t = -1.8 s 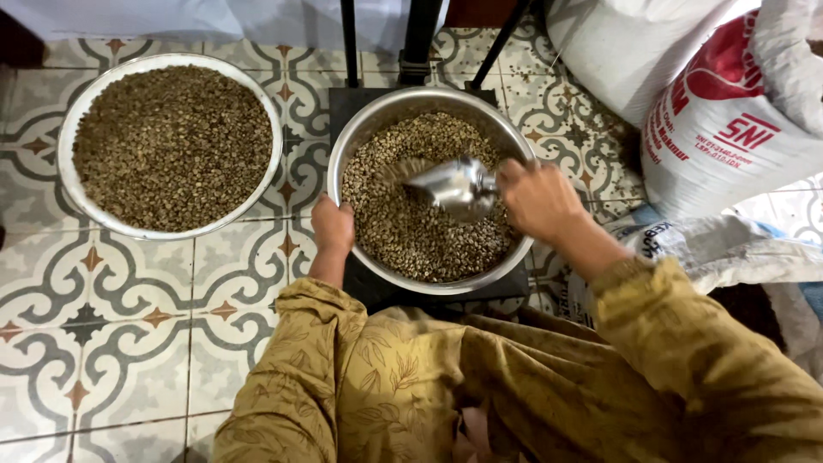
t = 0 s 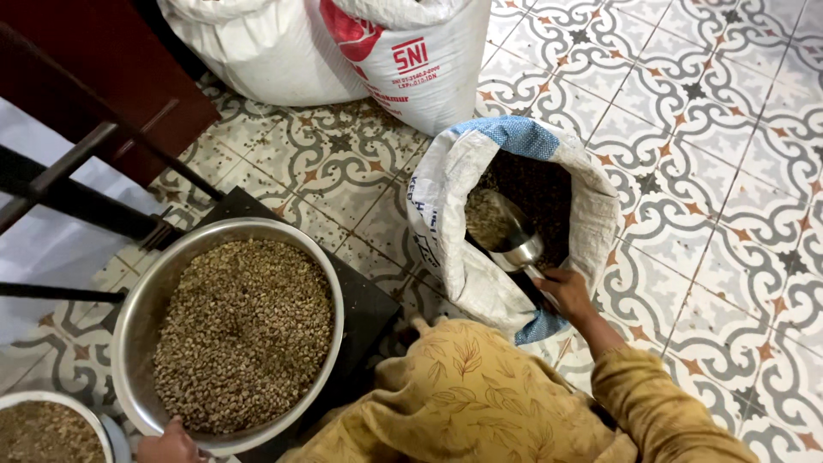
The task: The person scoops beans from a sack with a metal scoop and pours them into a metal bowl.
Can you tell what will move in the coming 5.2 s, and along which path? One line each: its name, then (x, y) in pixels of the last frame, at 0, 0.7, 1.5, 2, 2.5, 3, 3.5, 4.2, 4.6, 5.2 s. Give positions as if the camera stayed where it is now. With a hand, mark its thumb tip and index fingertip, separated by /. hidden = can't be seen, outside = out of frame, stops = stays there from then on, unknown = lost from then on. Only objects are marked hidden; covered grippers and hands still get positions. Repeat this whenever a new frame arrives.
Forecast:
metal scoop: (507, 234) (435, 242) (343, 246) (560, 272) (516, 257) (511, 245) (546, 243) (297, 276) (202, 301) (447, 237)
right hand: (535, 282)/(537, 275) (505, 284)/(503, 268) (414, 292)/(408, 261) (607, 305)/(618, 305) (541, 289)/(546, 289) (539, 293)/(540, 286) (599, 311)/(593, 304) (367, 292)/(373, 270) (265, 288)/(251, 270) (509, 288)/(509, 272)

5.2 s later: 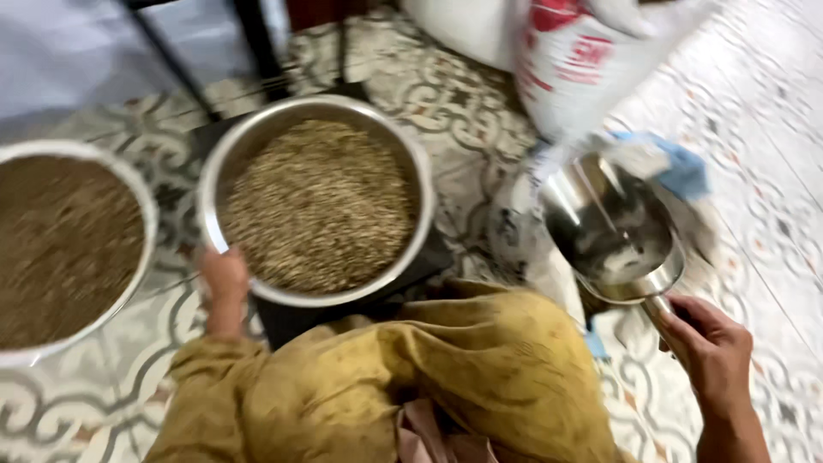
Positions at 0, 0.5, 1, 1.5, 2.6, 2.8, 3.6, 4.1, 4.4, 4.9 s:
metal scoop: (615, 234) (615, 284) (588, 241) (606, 249) (480, 197) (431, 179) (622, 257) (632, 281) (632, 254) (627, 239)
left hand: (236, 248)/(230, 251) (231, 249)/(219, 256) (227, 251)/(212, 269) (229, 247)/(213, 266) (236, 238)/(226, 242) (233, 236)/(223, 237) (234, 244)/(221, 247) (235, 242)/(219, 259) (231, 246)/(217, 259) (228, 246)/(213, 261)
right hand: (658, 305)/(660, 292) (638, 337)/(636, 346) (580, 284)/(583, 285) (609, 308)/(610, 302) (546, 250)/(546, 232) (492, 214)/(494, 195) (666, 338)/(657, 323) (624, 336)/(619, 333) (610, 299)/(611, 301) (603, 286)/(606, 280)

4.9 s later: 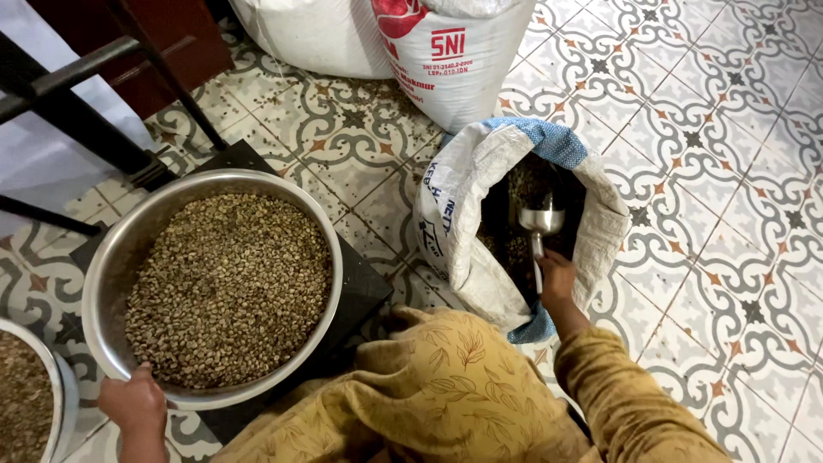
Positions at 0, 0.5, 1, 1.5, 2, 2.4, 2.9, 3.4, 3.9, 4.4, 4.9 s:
metal scoop: (540, 208) (555, 237) (387, 243) (231, 286) (528, 235) (537, 239) (516, 199) (551, 229) (427, 223) (184, 221) (427, 192)
left hand: (144, 359)/(132, 382) (154, 350)/(149, 357) (149, 339)/(141, 353) (138, 341)/(130, 354) (153, 342)/(143, 352) (146, 351)/(136, 369) (138, 361)/(128, 374) (148, 349)/(141, 364) (148, 339)/(139, 353) (127, 353)/(126, 360) (146, 338)/(141, 353)
right hand: (534, 259)/(536, 252) (581, 314)/(578, 308) (478, 277)/(470, 265) (320, 282)/(297, 265) (592, 304)/(586, 286) (549, 293)/(553, 289) (519, 240)/(520, 242) (573, 301)/(571, 286) (509, 274)/(500, 254) (274, 240)/(259, 213) (496, 268)/(486, 241)

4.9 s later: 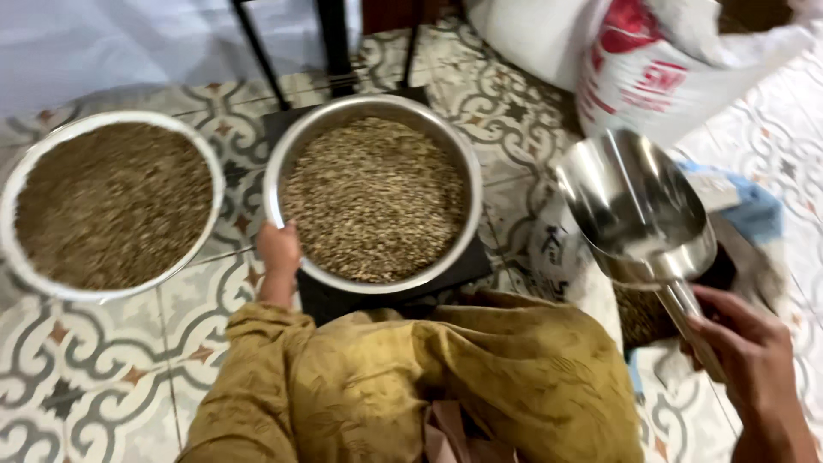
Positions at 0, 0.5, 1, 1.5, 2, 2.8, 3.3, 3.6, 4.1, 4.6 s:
metal scoop: (639, 216) (683, 323) (653, 271) (689, 277) (713, 303) (501, 127) (671, 296) (666, 311) (697, 278) (712, 287)
left hand: (292, 220)/(281, 229) (290, 227)/(281, 233) (282, 233)/(271, 252) (285, 230)/(273, 252) (294, 223)/(282, 224) (291, 214)/(273, 217) (294, 219)/(283, 225) (291, 219)/(278, 233) (287, 227)/(269, 250) (285, 226)/(272, 240)
right hand: (682, 317)/(676, 288) (678, 380)/(674, 382) (630, 315)/(635, 317) (665, 330)/(662, 340) (737, 403)/(728, 384) (556, 203)/(564, 164) (698, 382)/(699, 367) (647, 354)/(644, 353) (669, 302)/(667, 303) (678, 340)/(671, 338)

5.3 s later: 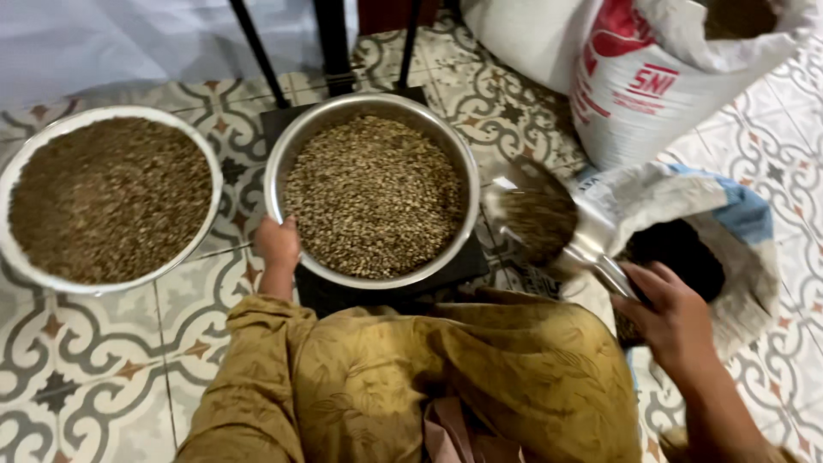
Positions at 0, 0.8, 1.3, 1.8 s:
metal scoop: (556, 224) (662, 276) (652, 317) (629, 282)
left hand: (291, 215)/(277, 224) (286, 220)/(275, 219) (279, 223)/(261, 242) (272, 227)/(254, 224)
right hand: (618, 298)/(619, 271) (714, 367)/(710, 343) (682, 379)/(677, 379) (619, 343)/(618, 335)

